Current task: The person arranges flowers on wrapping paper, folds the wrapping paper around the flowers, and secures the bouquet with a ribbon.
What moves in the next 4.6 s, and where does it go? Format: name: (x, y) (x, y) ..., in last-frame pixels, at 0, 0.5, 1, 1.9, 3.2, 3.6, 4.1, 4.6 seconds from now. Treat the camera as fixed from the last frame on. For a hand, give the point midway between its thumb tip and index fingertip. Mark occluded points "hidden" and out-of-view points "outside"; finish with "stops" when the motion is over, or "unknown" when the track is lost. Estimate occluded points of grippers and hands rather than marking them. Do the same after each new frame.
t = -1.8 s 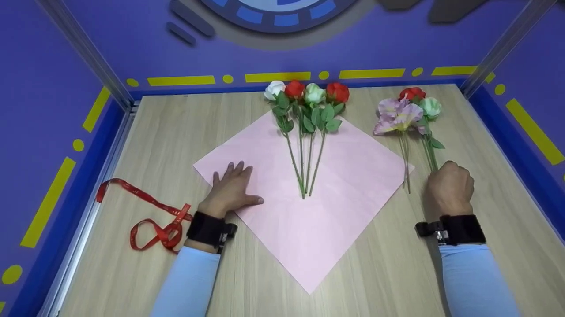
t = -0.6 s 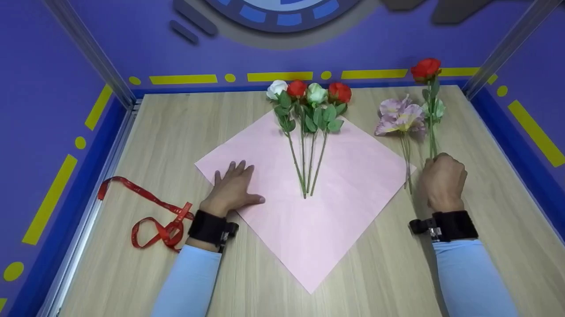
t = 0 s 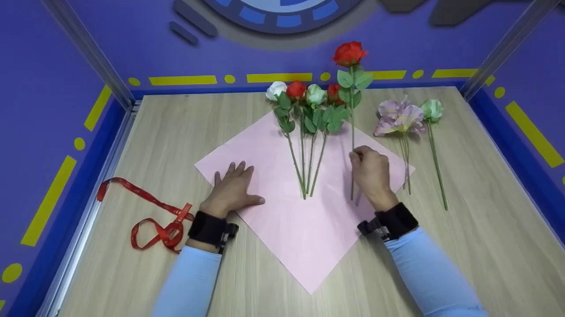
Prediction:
red rose with leafy stem: (350, 55) (316, 70) (306, 80) stops
right hand: (355, 156) (317, 157) (313, 164) (311, 160) (349, 161) (381, 162) (429, 167) (438, 184)

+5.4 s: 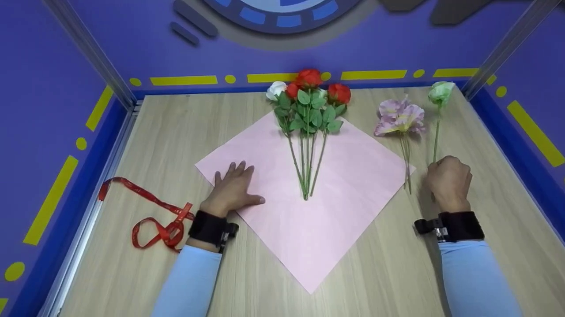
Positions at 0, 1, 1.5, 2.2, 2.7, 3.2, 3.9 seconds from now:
pale green rose: (441, 92) (337, 75) (329, 87) (328, 90) (330, 91) stops
right hand: (440, 176) (333, 157) (322, 163) (319, 164) (318, 164) (320, 164) (331, 163)

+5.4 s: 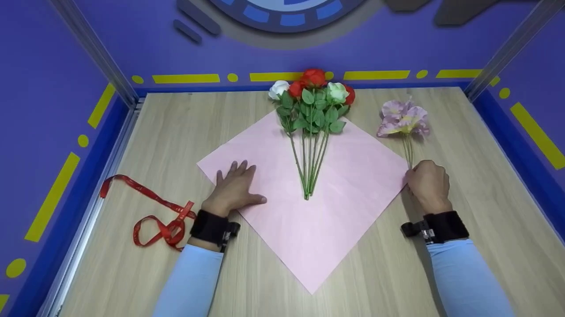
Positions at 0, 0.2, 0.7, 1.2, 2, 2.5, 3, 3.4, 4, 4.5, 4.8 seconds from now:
pink-lilac iris flower: (397, 112) (397, 112) (405, 109) (418, 110) (439, 80) (318, 82) (292, 86) (292, 89) (292, 89) (285, 92) (279, 93)
right hand: (415, 182) (419, 181) (420, 175) (427, 173) (417, 157) (336, 153) (313, 148) (310, 156) (308, 158) stops

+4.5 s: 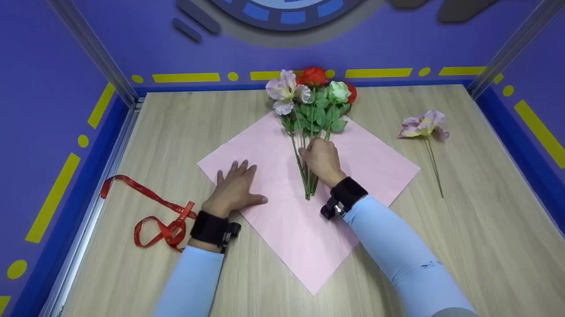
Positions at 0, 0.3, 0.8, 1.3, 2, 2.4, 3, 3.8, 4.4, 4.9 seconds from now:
pink-lilac iris flower: (424, 126) (424, 126) (424, 126) (424, 126) (424, 126) (424, 126) (424, 126) (425, 125) (385, 92) (330, 73)
right hand: (307, 156) (306, 155) (304, 155) (318, 154) (361, 156) (389, 160) (431, 166) (443, 180) (380, 151) (336, 139)

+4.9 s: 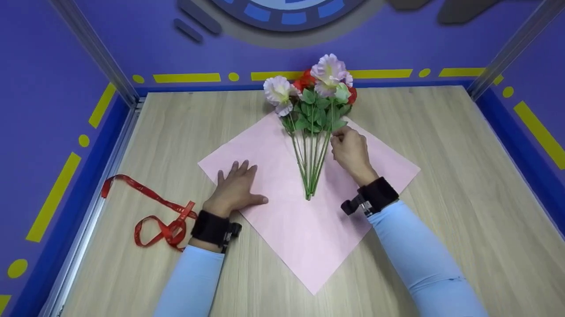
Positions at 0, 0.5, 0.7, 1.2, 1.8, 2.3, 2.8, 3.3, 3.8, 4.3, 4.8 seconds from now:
pink-lilac iris flower: (330, 74) (307, 81) (307, 86) stops
pink and blue wrapping paper: (308, 188) (308, 188) (308, 188) (308, 188) (308, 188) (308, 188) (308, 188) (308, 188) (309, 186) (309, 182) (309, 171)
right hand: (336, 140) (315, 142) (313, 146) (313, 151) (315, 151) (321, 158) (343, 175) (362, 185) (371, 195) (376, 213) (379, 200)

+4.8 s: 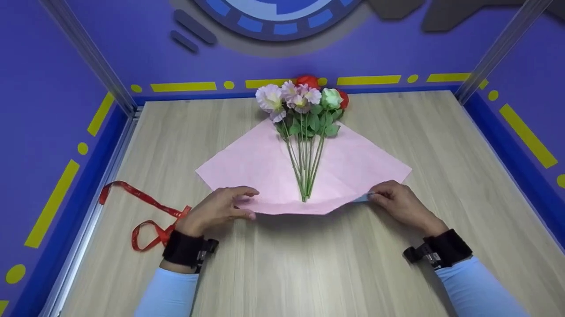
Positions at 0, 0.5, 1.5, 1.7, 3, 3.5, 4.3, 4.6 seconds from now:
left hand: (262, 209) (248, 198) (246, 196) (259, 191) (305, 220) (305, 222) unknown
right hand: (371, 201) (372, 192) (372, 195) (371, 196) (339, 190) (311, 220) (370, 215) (379, 206)

